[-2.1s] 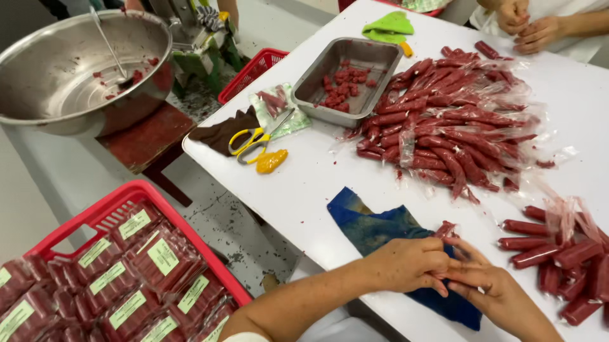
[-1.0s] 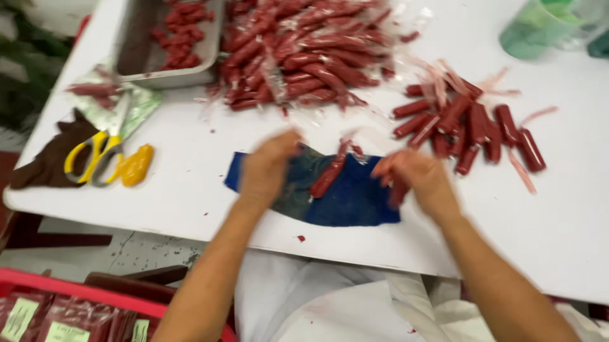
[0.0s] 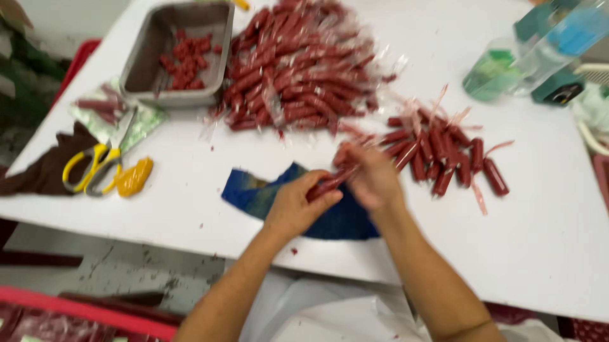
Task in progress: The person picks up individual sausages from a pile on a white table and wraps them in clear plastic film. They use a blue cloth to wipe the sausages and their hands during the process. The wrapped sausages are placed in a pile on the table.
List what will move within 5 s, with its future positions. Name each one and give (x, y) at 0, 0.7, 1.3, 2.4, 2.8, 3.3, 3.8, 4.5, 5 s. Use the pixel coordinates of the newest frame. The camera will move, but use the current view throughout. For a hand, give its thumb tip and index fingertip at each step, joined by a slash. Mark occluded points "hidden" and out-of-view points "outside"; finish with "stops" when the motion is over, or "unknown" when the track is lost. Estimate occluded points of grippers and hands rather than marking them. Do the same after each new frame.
red sausage in clear film: (330, 183) (304, 216) (297, 206) (180, 198) (219, 197) (264, 197) (296, 218) (290, 213) (324, 226)
left hand: (340, 196)/(333, 177) (324, 195)/(323, 211) (327, 220)/(322, 180) (223, 211)/(235, 218) (198, 120)/(202, 112) (263, 189)/(271, 182) (285, 255)/(286, 263) (301, 218)/(309, 227) (314, 227)/(311, 242)
right hand: (352, 147)/(345, 141) (330, 207)/(332, 193) (310, 197)/(316, 199) outside (212, 132)/(196, 137) (308, 193)/(305, 201) (297, 258)/(295, 258) (306, 206)/(307, 205) (329, 226)/(325, 234)

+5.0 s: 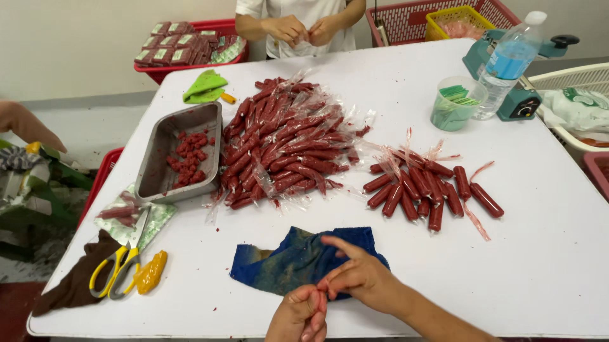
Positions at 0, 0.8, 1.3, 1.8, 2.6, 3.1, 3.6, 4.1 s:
red sausage in clear film: hidden hidden hidden hidden (308, 178) (312, 255) (304, 256) (297, 257)
left hand: (321, 290)/(322, 307) (329, 285)/(312, 281) (317, 267)/(323, 269) (317, 265)/(328, 261) (326, 176)/(321, 169) (330, 264)/(329, 253) (319, 261)/(311, 274) (307, 259)/(296, 272)
right hand: (331, 288)/(330, 296) (330, 280)/(313, 278) (316, 273)/(321, 252) (320, 271)/(307, 264) (360, 252)/(352, 240) (398, 160)/(377, 153) (319, 259)/(322, 252) (318, 249)/(320, 258)

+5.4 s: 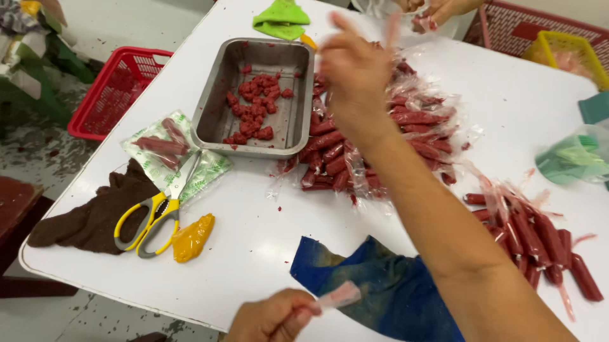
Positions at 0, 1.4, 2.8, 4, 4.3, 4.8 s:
red sausage in clear film: (303, 312) outside (409, 293) (513, 201) stops
red sausage in clear film: hidden hidden hidden (421, 214) (409, 233) (400, 281)
left hand: (305, 307)/(314, 305) outside (404, 307)/(383, 277) (423, 214)/(416, 212) (411, 249)/(400, 234) (423, 259)/(425, 293)
right hand: (322, 71)/(303, 67) outside (394, 292)/(401, 276) (468, 224)/(446, 187) (511, 217)/(516, 187) (433, 270)/(437, 259)

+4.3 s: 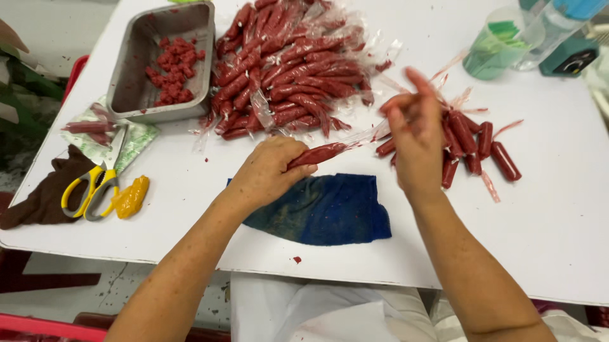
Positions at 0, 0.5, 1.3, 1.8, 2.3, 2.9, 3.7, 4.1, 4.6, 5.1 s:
red sausage in clear film: (314, 156) (294, 193) (280, 206) (270, 214) (263, 228) (176, 241) (270, 200) (321, 230) (336, 225) (325, 263)
left hand: (315, 170)/(308, 160) (290, 167)/(311, 200) (270, 164)/(294, 200) (267, 164)/(280, 204) (283, 228)/(277, 227) (186, 193)/(206, 188) (261, 197)/(267, 191) (312, 280)/(316, 290) (330, 282)/(334, 292) (342, 256)/(343, 268)
right hand: (384, 115)/(387, 85) (326, 181)/(329, 170) (297, 182)/(290, 181) (286, 179)/(283, 184) (269, 202)/(274, 204) (158, 84)/(173, 89) (298, 187)/(311, 197) (311, 274)/(310, 270) (334, 276)/(340, 275) (350, 246)/(351, 245)

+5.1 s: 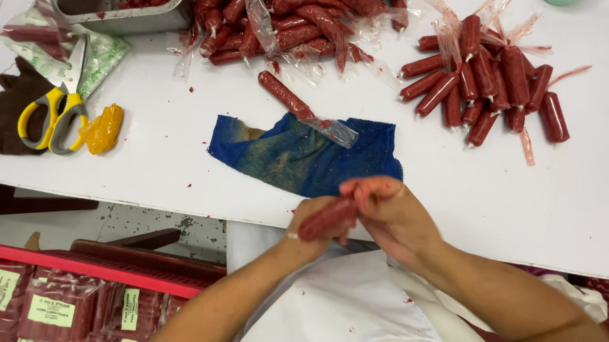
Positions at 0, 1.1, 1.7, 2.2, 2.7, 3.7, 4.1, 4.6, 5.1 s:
red sausage in clear film: (327, 219) (344, 177) (347, 183) (490, 56) stops
red sausage in clear film: (285, 96) (285, 96) (285, 96) (286, 96) (257, 75) (333, 115) (84, 123) (233, 158) (229, 146)
left hand: (347, 213)/(347, 226) (346, 198)/(324, 170) (317, 134)/(322, 139) (306, 122)/(311, 105) (274, 83)/(272, 65) (345, 72)/(375, 115) (62, 79)/(120, 108) (234, 141)/(245, 108) (236, 134)/(233, 87)
right hand: (357, 203)/(358, 202) (335, 179)/(341, 164) (324, 164)/(316, 170) (398, 140)/(405, 108) (361, 164)/(359, 137) (391, 126)/(376, 51) (121, 40)/(115, 49) (256, 129)/(254, 130) (256, 123)/(248, 120)

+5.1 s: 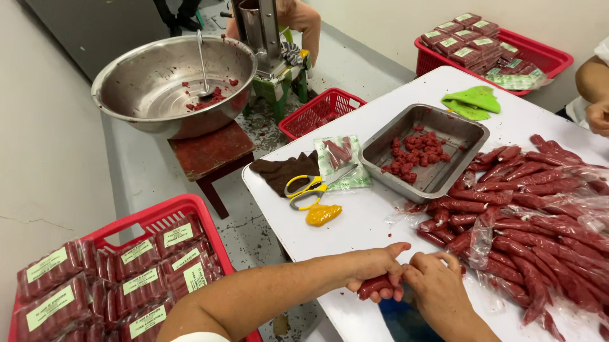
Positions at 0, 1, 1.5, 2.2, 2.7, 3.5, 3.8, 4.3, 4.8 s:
red sausage in clear film: (378, 284) (350, 273) (417, 304) outside outside outside outside outside outside
left hand: (395, 284)/(412, 249) (387, 280)/(385, 292) (438, 303)/(442, 294) outside unknown
right hand: (408, 286)/(405, 279) (459, 202)/(460, 201) (443, 265)/(433, 276) outside outside outside outside outside outside

